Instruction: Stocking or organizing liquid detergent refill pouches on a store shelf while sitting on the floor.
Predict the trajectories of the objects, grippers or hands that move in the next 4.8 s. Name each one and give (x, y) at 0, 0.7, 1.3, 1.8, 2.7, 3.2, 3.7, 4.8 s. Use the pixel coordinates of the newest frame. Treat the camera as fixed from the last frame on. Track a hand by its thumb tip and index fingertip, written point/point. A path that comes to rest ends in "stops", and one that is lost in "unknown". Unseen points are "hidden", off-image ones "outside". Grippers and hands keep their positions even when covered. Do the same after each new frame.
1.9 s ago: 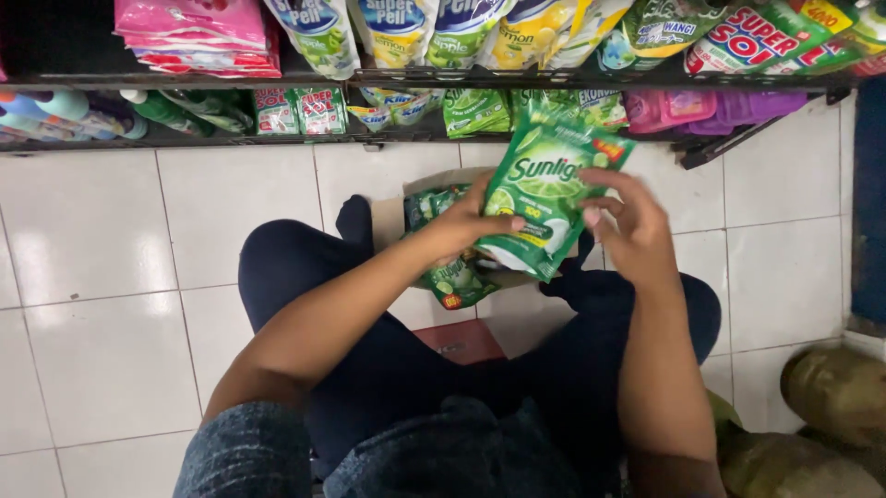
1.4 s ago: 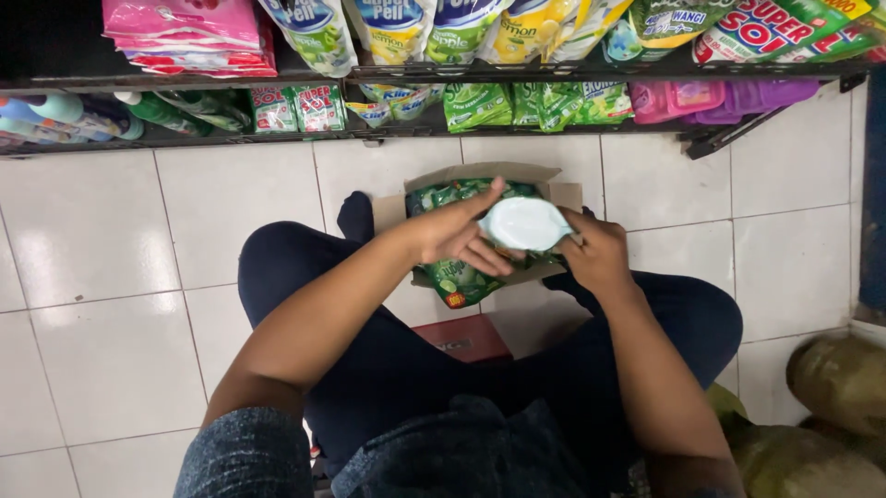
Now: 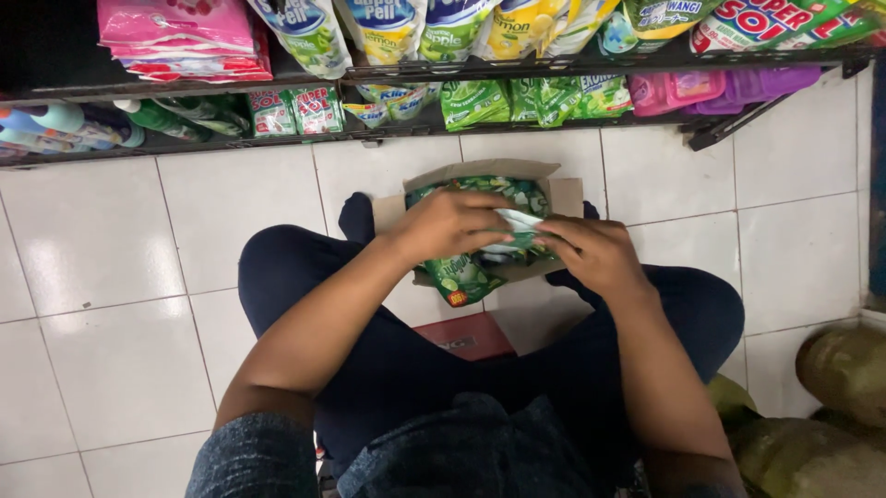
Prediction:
green Sunlight refill pouch: (518, 234) (530, 242) (552, 275) (725, 144) hidden hidden hidden hidden
left hand: (504, 242)/(500, 229) (517, 246)/(522, 238) (531, 253)/(557, 252) (497, 221)/(528, 217) unknown
right hand: (540, 241)/(542, 224) (560, 236)/(565, 221) (597, 258)/(500, 269) (662, 177)/(677, 113) unknown

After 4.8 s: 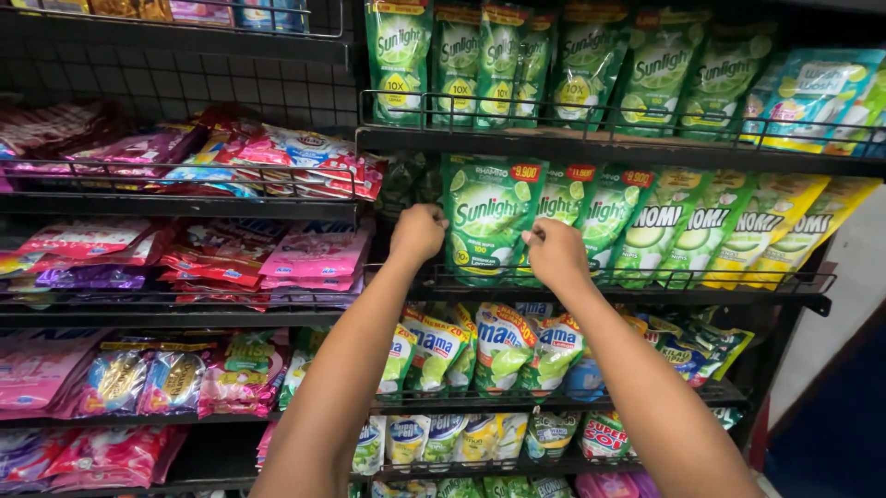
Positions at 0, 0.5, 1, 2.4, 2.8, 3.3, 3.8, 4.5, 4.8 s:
left hand: (447, 222)/(443, 220) (444, 228)/(446, 214) outside (472, 493)/(484, 492) outside/(491, 488) outside outside outside outside
right hand: (524, 234)/(534, 236) (540, 245)/(546, 243) outside outside outside outside outside outside outside

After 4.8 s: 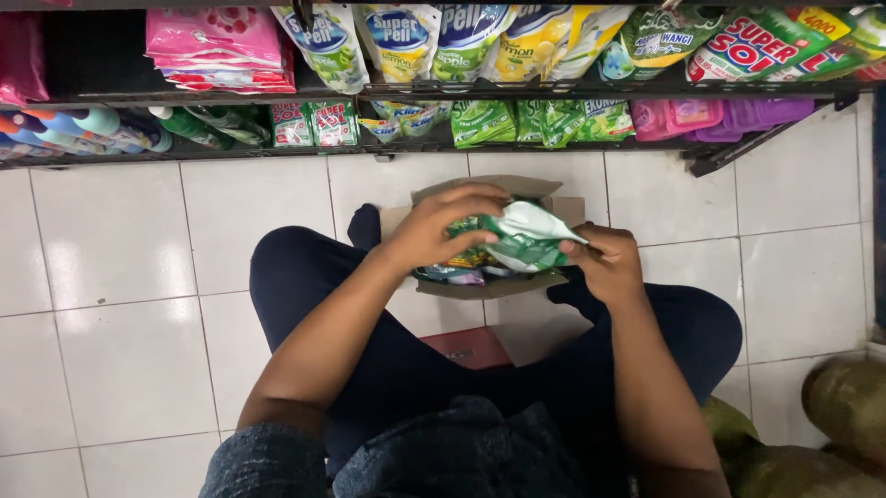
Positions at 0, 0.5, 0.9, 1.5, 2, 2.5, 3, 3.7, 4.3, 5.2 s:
green Sunlight refill pouch: (530, 237) (529, 245) (510, 250) (514, 253) (511, 249) (505, 258) (488, 255) hidden hidden hidden
left hand: (494, 240)/(498, 211) (492, 247)/(488, 236) (504, 258)/(503, 228) (507, 258)/(512, 237) (468, 204)/(495, 206) (457, 206)/(472, 239) (472, 266)/(485, 243) unknown
right hand: (559, 242)/(561, 244) (569, 242)/(570, 242) (543, 247)/(542, 237) (538, 247)/(531, 232) (550, 245)/(536, 229) (536, 254)/(523, 242) (508, 356)/(489, 337) outside unknown

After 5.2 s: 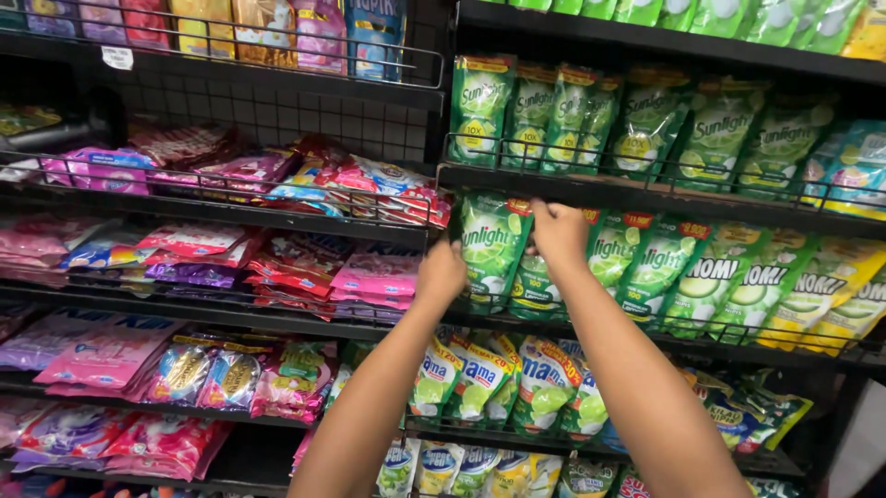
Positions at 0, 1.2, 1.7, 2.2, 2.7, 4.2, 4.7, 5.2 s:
green Sunlight refill pouch: (491, 249) (492, 247) (499, 190) stops
left hand: (457, 245)/(451, 244) (453, 261)/(442, 254) (449, 269)/(446, 257) outside outside outside outside/(445, 490) unknown
right hand: (530, 197)/(528, 220) (518, 264)/(524, 265) (515, 279)/(520, 276) outside outside outside outside outside

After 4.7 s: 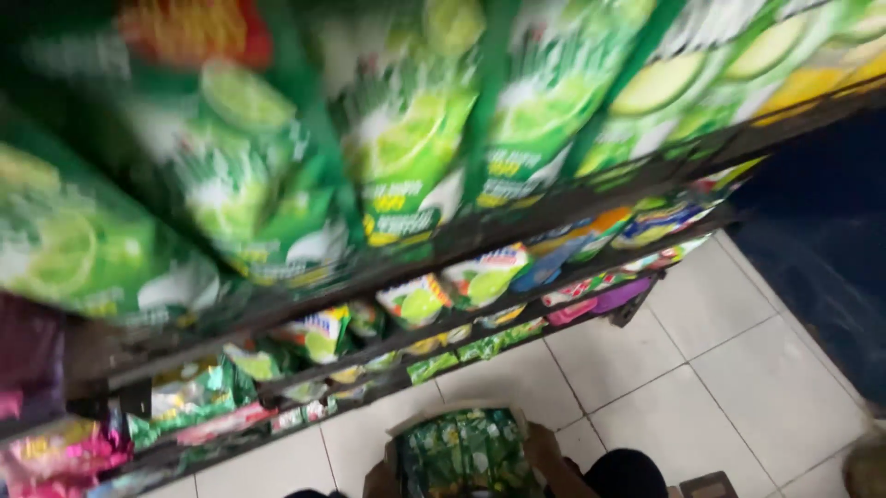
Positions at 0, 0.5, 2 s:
open cardboard box of green pouches: (458, 454) (450, 441) (574, 497)
right hand: (528, 434)/(526, 420) (531, 438)/(530, 424) outside

